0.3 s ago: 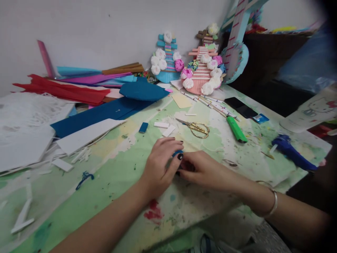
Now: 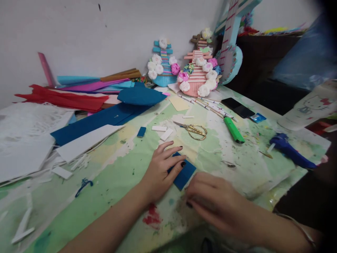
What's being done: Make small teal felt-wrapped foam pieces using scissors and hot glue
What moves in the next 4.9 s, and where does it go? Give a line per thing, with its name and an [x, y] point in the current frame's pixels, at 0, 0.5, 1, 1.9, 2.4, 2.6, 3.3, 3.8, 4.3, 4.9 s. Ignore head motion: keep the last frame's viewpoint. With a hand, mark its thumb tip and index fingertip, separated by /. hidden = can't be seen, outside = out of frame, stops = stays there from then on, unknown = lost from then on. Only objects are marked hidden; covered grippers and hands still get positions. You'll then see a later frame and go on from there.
teal felt-wrapped foam piece: [182, 172] [183, 167] [182, 175] [171, 155] [175, 158] [174, 158] [171, 146] [174, 144] [178, 142] [176, 148]
left hand: [181, 163]/[189, 160] [188, 178]/[192, 172] [182, 171]/[190, 169] [172, 155]/[172, 152] [177, 155]/[175, 153] [177, 156]/[174, 153] [173, 148]/[174, 146] [173, 150]/[174, 150] [174, 150]/[173, 147] [179, 160]/[172, 149]
right hand: [192, 197]/[187, 201] [195, 170]/[190, 166] [192, 170]/[192, 169] [178, 152]/[177, 151] [180, 151]/[179, 153] [179, 150]/[177, 153] [187, 150]/[180, 148] [184, 140]/[178, 132] [187, 143]/[185, 129] [186, 144]/[183, 132]

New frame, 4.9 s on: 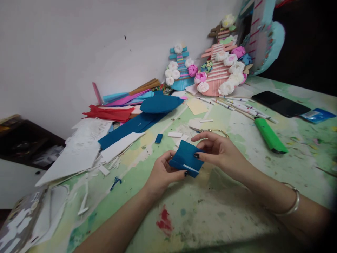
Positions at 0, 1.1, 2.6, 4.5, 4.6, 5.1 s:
blue hot glue gun: outside outside outside [301, 219] [260, 214] [238, 199]
left hand: [190, 171]/[184, 158] [191, 171]/[189, 165] [188, 165]/[186, 162] [190, 172]/[185, 166] [190, 173]/[186, 165] [189, 173]/[187, 168]
right hand: [196, 156]/[194, 142] [193, 152]/[191, 148] [193, 158]/[191, 149] [279, 220]/[258, 220] [260, 219]/[253, 233] [235, 207]/[249, 240]

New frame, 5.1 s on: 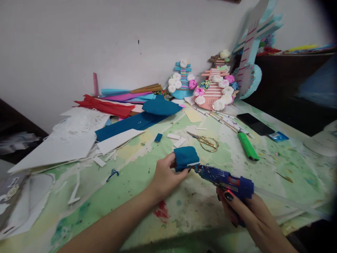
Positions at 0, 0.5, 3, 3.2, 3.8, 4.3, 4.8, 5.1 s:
teal felt-wrapped foam piece: [186, 158] [187, 158] [185, 156] [185, 156] [187, 157] [187, 162] [185, 166] [186, 166]
blue hot glue gun: [229, 183] [232, 183] hidden hidden [297, 167] stops
left hand: [189, 168]/[186, 164] [188, 168]/[186, 165] [190, 165]/[185, 155] [191, 166]/[185, 156] [189, 169]/[186, 157] [189, 169]/[188, 162] [187, 165]/[187, 158] [187, 163]/[189, 158]

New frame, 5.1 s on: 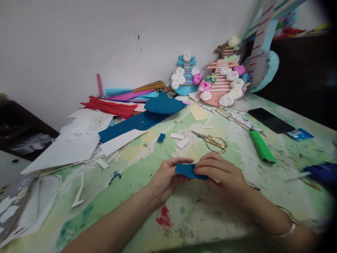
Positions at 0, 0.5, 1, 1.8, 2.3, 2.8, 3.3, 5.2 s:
teal felt-wrapped foam piece: [190, 171] [193, 167] [192, 165] [189, 166] [190, 166] [190, 166] [191, 168] [202, 185]
left hand: [191, 168]/[193, 161] [193, 167]/[192, 163] [190, 166]/[187, 162] [191, 166]/[194, 163] [192, 168]/[193, 163] [194, 168]/[195, 163] [193, 169]/[193, 168] [201, 188]/[199, 183]
right hand: [203, 173]/[195, 174] [199, 168]/[198, 163] [199, 166]/[198, 163] [200, 175]/[195, 165] [202, 175]/[198, 168] [203, 166]/[202, 149] [199, 170]/[201, 170] unknown

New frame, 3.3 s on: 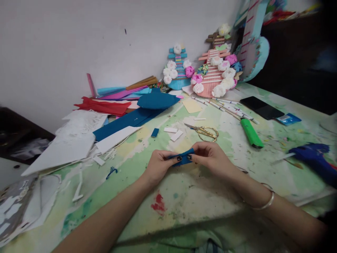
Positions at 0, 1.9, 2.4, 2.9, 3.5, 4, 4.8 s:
teal felt-wrapped foam piece: [182, 157] [193, 172] [194, 172] [191, 175] [189, 182] stops
blue hot glue gun: [314, 157] [314, 157] [311, 154] [286, 168] [238, 196] [231, 196] [233, 192]
left hand: [183, 158]/[184, 157] [191, 175]/[191, 171] [192, 178]/[193, 172] [184, 172]/[193, 162] [185, 177]/[190, 164] [185, 180]/[191, 164] [188, 186]/[193, 165]

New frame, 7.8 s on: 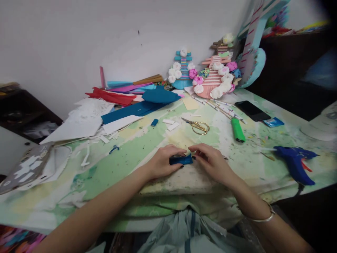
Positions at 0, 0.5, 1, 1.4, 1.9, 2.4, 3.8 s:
left hand: [182, 164]/[188, 154] [182, 163]/[189, 157] [183, 163]/[191, 161] [184, 163]/[191, 163] [184, 163]/[189, 166] [183, 163]/[188, 159] [183, 164]/[185, 161]
right hand: [196, 155]/[190, 152] [195, 158]/[189, 160] [196, 160]/[190, 162] [196, 159]/[190, 163] [199, 161]/[192, 166] [199, 165]/[190, 165] [201, 163]/[195, 164]

